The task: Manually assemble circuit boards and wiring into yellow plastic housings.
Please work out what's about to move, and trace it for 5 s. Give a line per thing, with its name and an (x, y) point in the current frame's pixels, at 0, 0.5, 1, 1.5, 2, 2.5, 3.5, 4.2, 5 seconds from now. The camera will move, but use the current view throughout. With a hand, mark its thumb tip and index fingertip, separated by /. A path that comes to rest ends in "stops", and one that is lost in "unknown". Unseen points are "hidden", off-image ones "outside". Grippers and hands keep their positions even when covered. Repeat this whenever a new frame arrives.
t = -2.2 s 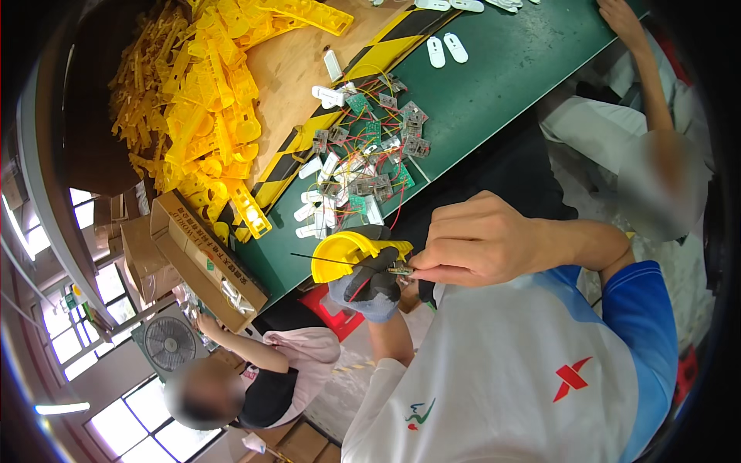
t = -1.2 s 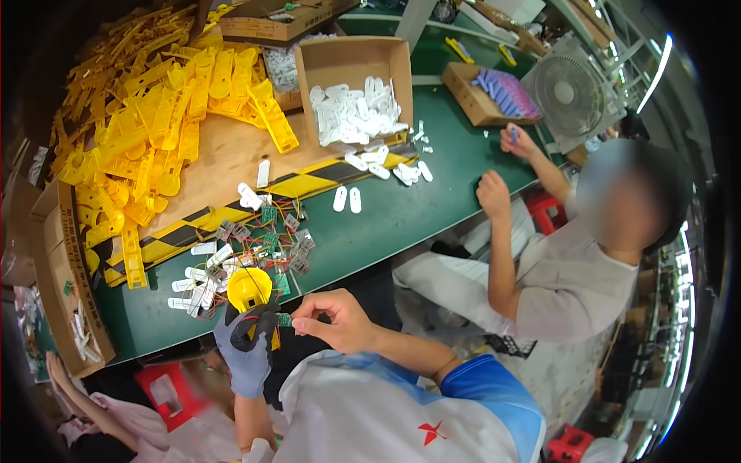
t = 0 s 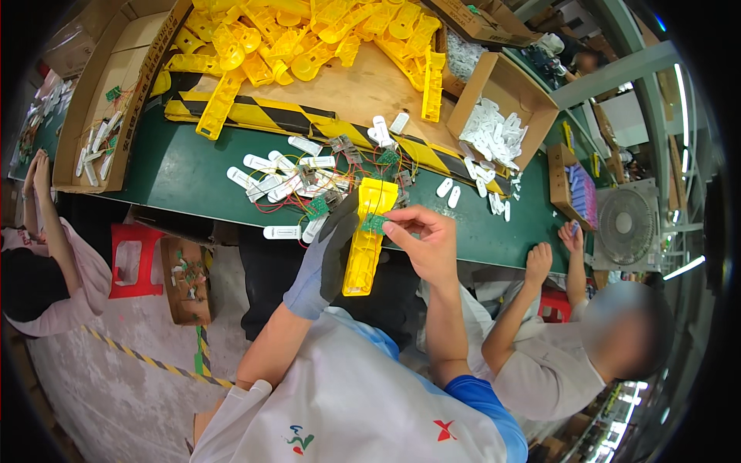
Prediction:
yellow plastic housing: (367, 237) (366, 242) (369, 243) (365, 248) (352, 250) (365, 239) (366, 230) (362, 224) (390, 225)
green circuit board with wires: (374, 223) (375, 226) (376, 227) (365, 232) (352, 239) (364, 230) (365, 228) (367, 216) (391, 218)
white oval plastic cover: (454, 197) (454, 197) (454, 197) (454, 197) (459, 193) (441, 212) (374, 228) (378, 223) (411, 219)
left hand: (352, 216)/(363, 197) (350, 219)/(362, 204) (366, 231)/(362, 208) (370, 232)/(369, 215) (356, 239)/(354, 223) (361, 233)/(357, 202) (363, 238)/(369, 208) (362, 230)/(368, 211) (385, 220)/(384, 198)
right hand: (388, 227)/(388, 217) (389, 231)/(390, 222) (386, 232)/(392, 219) (379, 235)/(387, 201) (451, 200)/(454, 197) (441, 217)/(442, 212) (373, 249)/(380, 218) (374, 243)/(381, 214) (407, 238)/(411, 212)

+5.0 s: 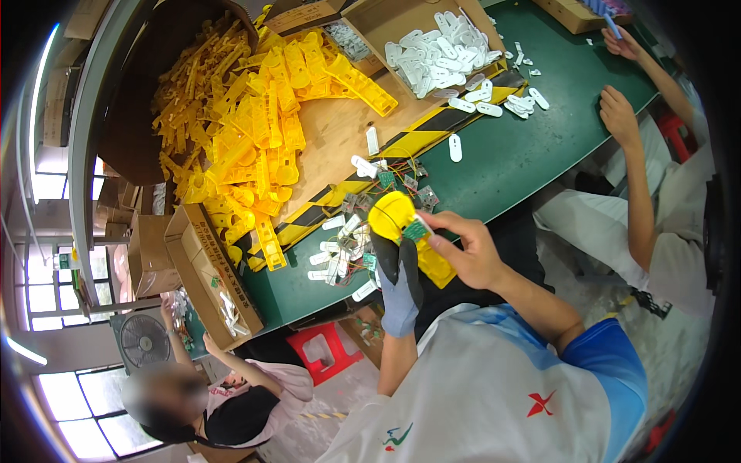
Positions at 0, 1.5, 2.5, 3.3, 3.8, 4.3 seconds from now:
yellow plastic housing: (412, 241) (403, 252) (404, 258) (376, 250) (436, 238) (546, 100)
green circuit board with wires: (413, 231) (394, 234) (408, 246) hidden hidden hidden
white oval plastic cover: (424, 223) (411, 235) (417, 241) (411, 222) hidden hidden
left hand: (406, 240)/(397, 220) (401, 239)/(388, 225) (416, 248)/(404, 237) (410, 229)/(370, 216) (473, 238)/(418, 198) (372, 297)/(361, 284)
right hand: (431, 242)/(419, 217) (423, 280)/(414, 225) (431, 250)/(421, 230) (436, 289)/(426, 226) (497, 244)/(497, 211) (554, 116)/(568, 90)

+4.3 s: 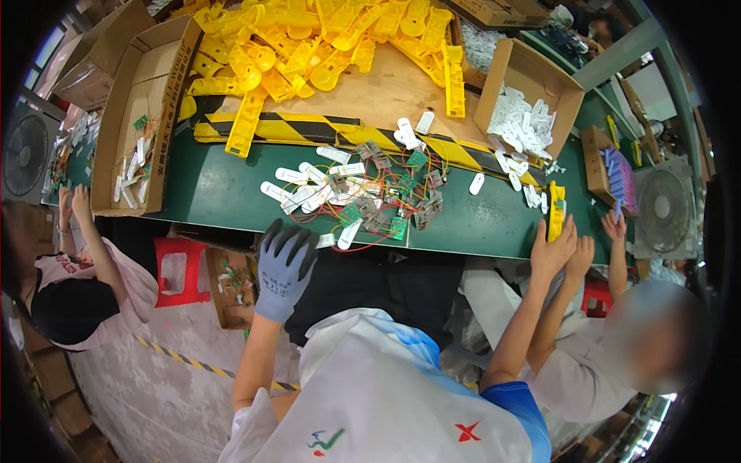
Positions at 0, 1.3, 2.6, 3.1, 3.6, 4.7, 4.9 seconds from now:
yellow plastic housing: (557, 211) (610, 258) stops
yellow plastic housing: (245, 122) (249, 116) (423, 174) (423, 174) (418, 169) (354, 197) (367, 192)
green circuit board with wires and white module: hidden (479, 193) (531, 156) (502, 178) (470, 200) (408, 216) (416, 218)
left hand: (312, 252)/(318, 233) (257, 146)/(229, 117) (419, 226)/(418, 196) (419, 225)/(411, 179) (410, 224)/(416, 186) (376, 201)/(372, 173) (383, 204)/(395, 174)
right hand: (545, 222)/(567, 216) (501, 197)/(489, 185) (536, 163)/(526, 155) (503, 183)/(495, 177) (470, 209)/(461, 203) (408, 223)/(404, 224) (414, 226)/(418, 209)

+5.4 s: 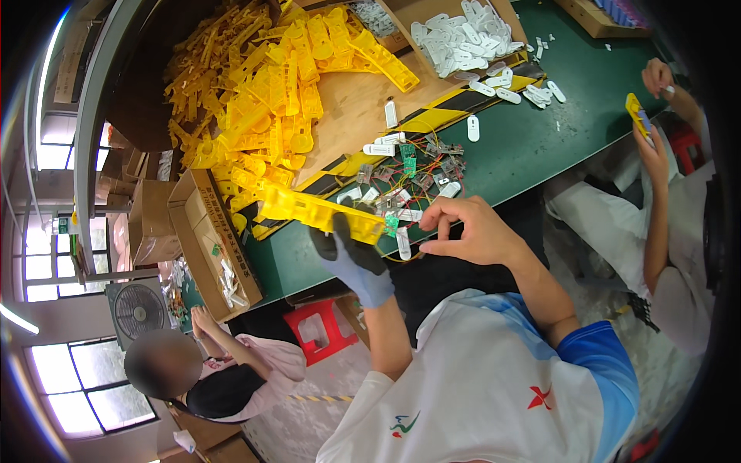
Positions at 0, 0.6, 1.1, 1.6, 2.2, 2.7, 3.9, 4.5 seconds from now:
yellow plastic housing: (322, 213) (283, 229) (350, 217) (390, 228) (393, 230) (388, 245) (414, 244) (412, 243)
green circuit board with wires and white module: (399, 245) (422, 243) (403, 240) (406, 235) (410, 238) (414, 249) (411, 230) (410, 229)
left hand: (337, 217)/(326, 204) (294, 229)/(280, 216) (369, 245)/(329, 217) (399, 239)/(383, 223) (403, 242)/(387, 227) (414, 253)/(386, 225) (389, 240)/(405, 222) (390, 238)/(402, 218)
right hand: (428, 246)/(428, 222) (421, 265)/(414, 237) (414, 233)/(410, 227) (413, 224)/(411, 229) (422, 239)/(417, 232) (432, 247)/(427, 240) (423, 228)/(421, 221) (424, 225)/(421, 220)

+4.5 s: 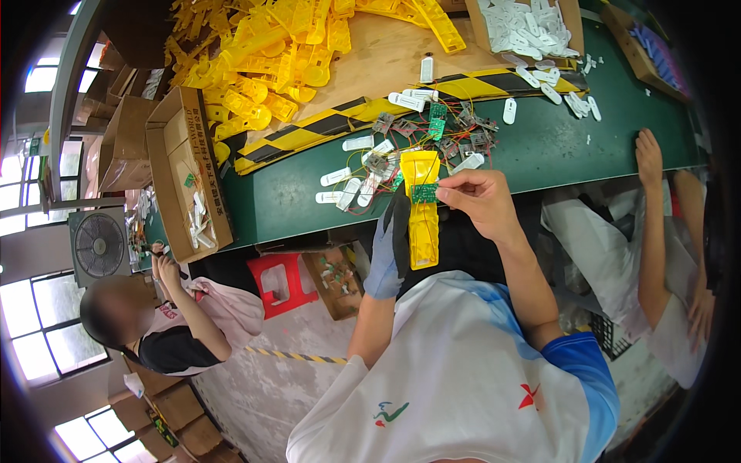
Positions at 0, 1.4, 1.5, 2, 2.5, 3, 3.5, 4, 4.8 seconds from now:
yellow plastic housing: (423, 210) (417, 211) (413, 210) (423, 196) (423, 184) (435, 188) (436, 197) (430, 202) (429, 206)
green circuit board with wires and white module: (425, 193) (416, 201) (411, 197) (423, 184) (427, 175) (440, 174) (439, 180) (431, 184) (427, 190)
white oval plastic cover: (509, 110) (509, 110) (509, 110) (491, 132) (439, 166) (455, 173) hidden hidden hidden
left hand: (403, 198)/(415, 180) (409, 205)/(408, 191) (407, 198)/(417, 191) (411, 187)/(418, 177) (415, 191)/(403, 167) (423, 194)/(411, 168) (422, 191)/(418, 172) (407, 192)/(420, 174) (408, 195)/(422, 186)
right hand: (442, 193)/(439, 187) (473, 170)/(473, 178) (517, 127)/(517, 135) (494, 136)/(497, 136) (444, 182)/(445, 172) (447, 191)/(445, 169) (445, 197)/(445, 159) (441, 199)/(439, 173) (437, 201)/(434, 178)

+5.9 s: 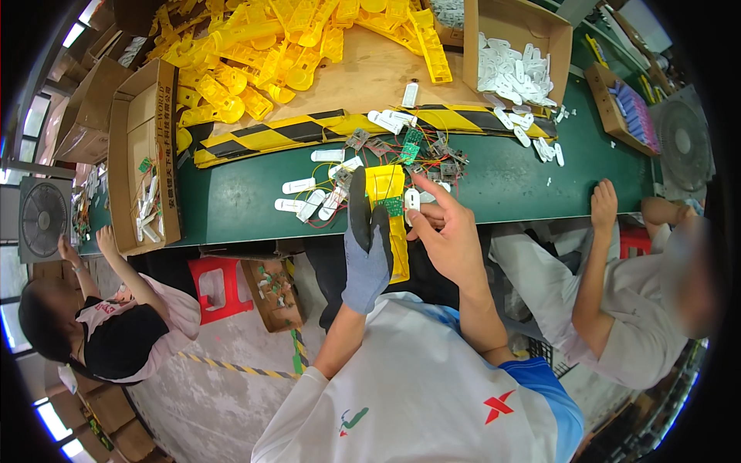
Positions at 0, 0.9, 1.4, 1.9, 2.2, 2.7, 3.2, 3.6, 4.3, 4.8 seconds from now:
yellow plastic housing: (391, 222) (389, 216) (384, 218) (375, 210) (371, 211) (381, 199) (540, 203) (583, 159) stops
green circuit board with wires and white module: (391, 207) (388, 204) (383, 205) (372, 196) (371, 197) (379, 191) hidden hidden hidden hidden
white oval plastic cover: (412, 204) (403, 202) (400, 202) (388, 193) (384, 194) (401, 187) hidden hidden hidden hidden
left hand: (383, 214)/(365, 178) (388, 216)/(382, 194) (388, 213)/(375, 185) (379, 206)/(366, 173) (374, 211)/(364, 188) (380, 206)/(371, 182) (406, 252)/(407, 206) (291, 84)/(265, 63) (273, 76)/(262, 66) (273, 82)/(254, 62)
right hand: (412, 216)/(414, 180) (407, 217)/(409, 201) (401, 220)/(397, 190) (396, 214)/(393, 186) (389, 214)/(387, 180) (402, 221)/(404, 173) (532, 197)/(536, 177) (578, 150)/(591, 143) (576, 153)/(588, 149) (578, 163)/(592, 157)

